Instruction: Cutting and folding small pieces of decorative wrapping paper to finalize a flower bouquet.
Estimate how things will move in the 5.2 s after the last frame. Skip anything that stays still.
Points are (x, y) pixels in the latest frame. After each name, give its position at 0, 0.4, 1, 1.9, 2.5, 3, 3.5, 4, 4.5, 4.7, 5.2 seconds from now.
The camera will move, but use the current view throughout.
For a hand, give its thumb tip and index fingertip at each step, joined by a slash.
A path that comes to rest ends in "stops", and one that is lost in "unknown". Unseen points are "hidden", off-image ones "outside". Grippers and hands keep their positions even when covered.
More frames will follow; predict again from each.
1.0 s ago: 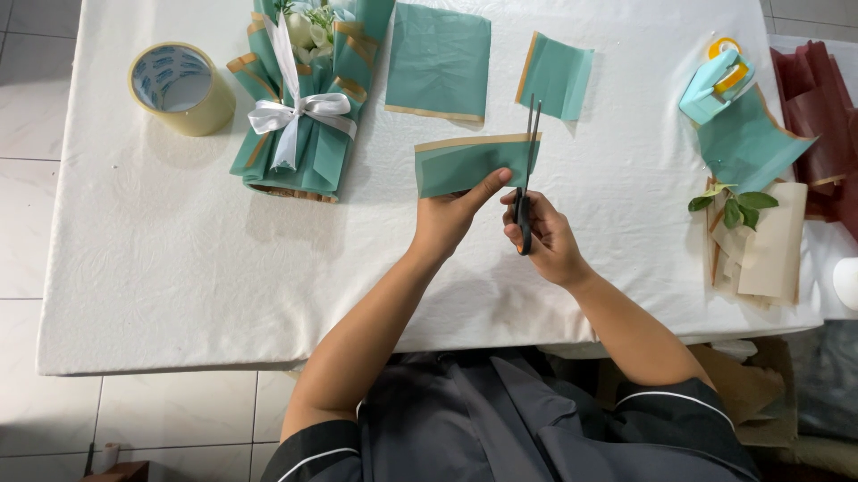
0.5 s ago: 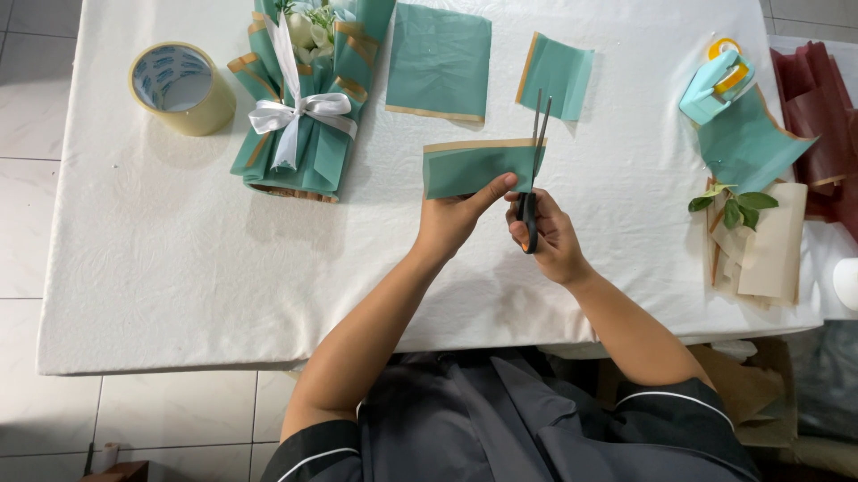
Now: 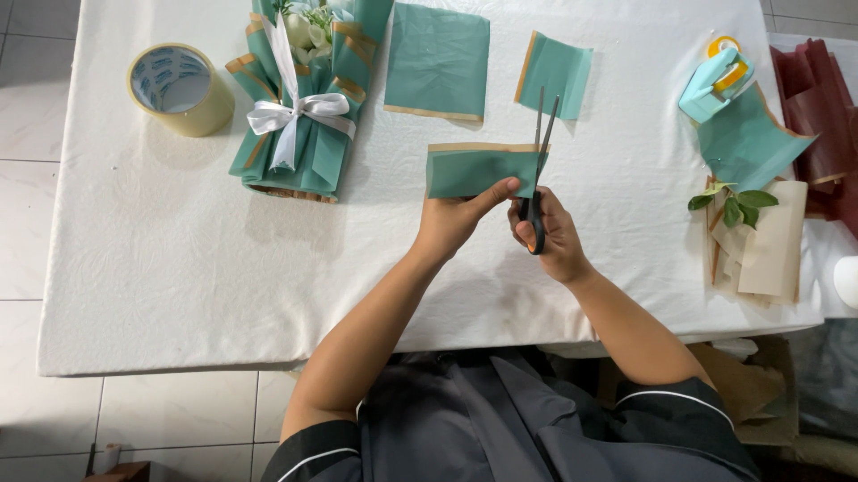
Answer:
black-handled scissors: (535, 187) (536, 188) (538, 187) (538, 187) (539, 187) (536, 189) (510, 202) (511, 198) stops
folded teal paper with gold edge: (485, 170) (487, 171) (488, 172) (488, 173) (490, 172) (482, 169) (463, 162) (468, 161) stops
left hand: (520, 180)/(507, 170) (519, 181)/(508, 172) (519, 185)/(508, 171) (520, 184)/(510, 167) (520, 185)/(509, 169) (520, 176)/(504, 162) (502, 167)/(488, 159) (509, 170)/(491, 158) stops
right hand: (519, 222)/(511, 201) (518, 220)/(511, 201) (520, 220)/(514, 201) (517, 219)/(513, 202) (520, 219)/(515, 202) (519, 230)/(510, 201) (494, 246)/(490, 217) (495, 241)/(493, 213) stops

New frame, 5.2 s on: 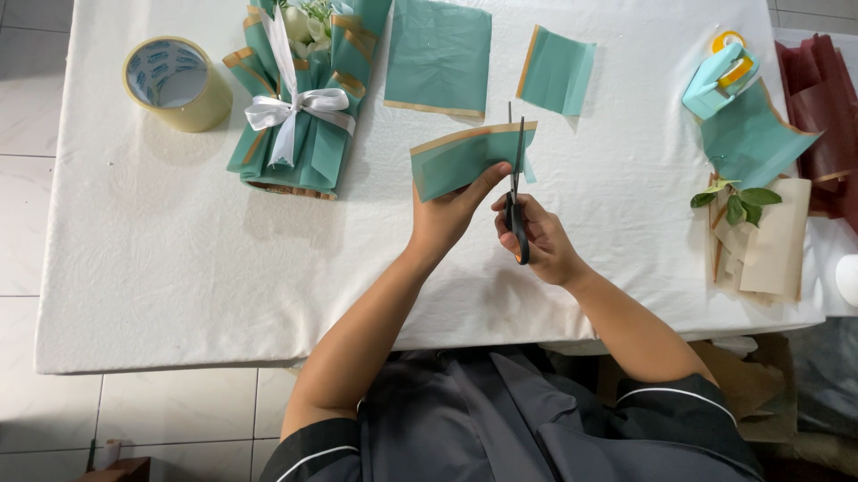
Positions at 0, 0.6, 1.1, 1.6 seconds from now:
left hand: (511, 162)/(495, 158) (499, 161)/(466, 107) (508, 169)/(483, 125) (508, 165)/(496, 149)

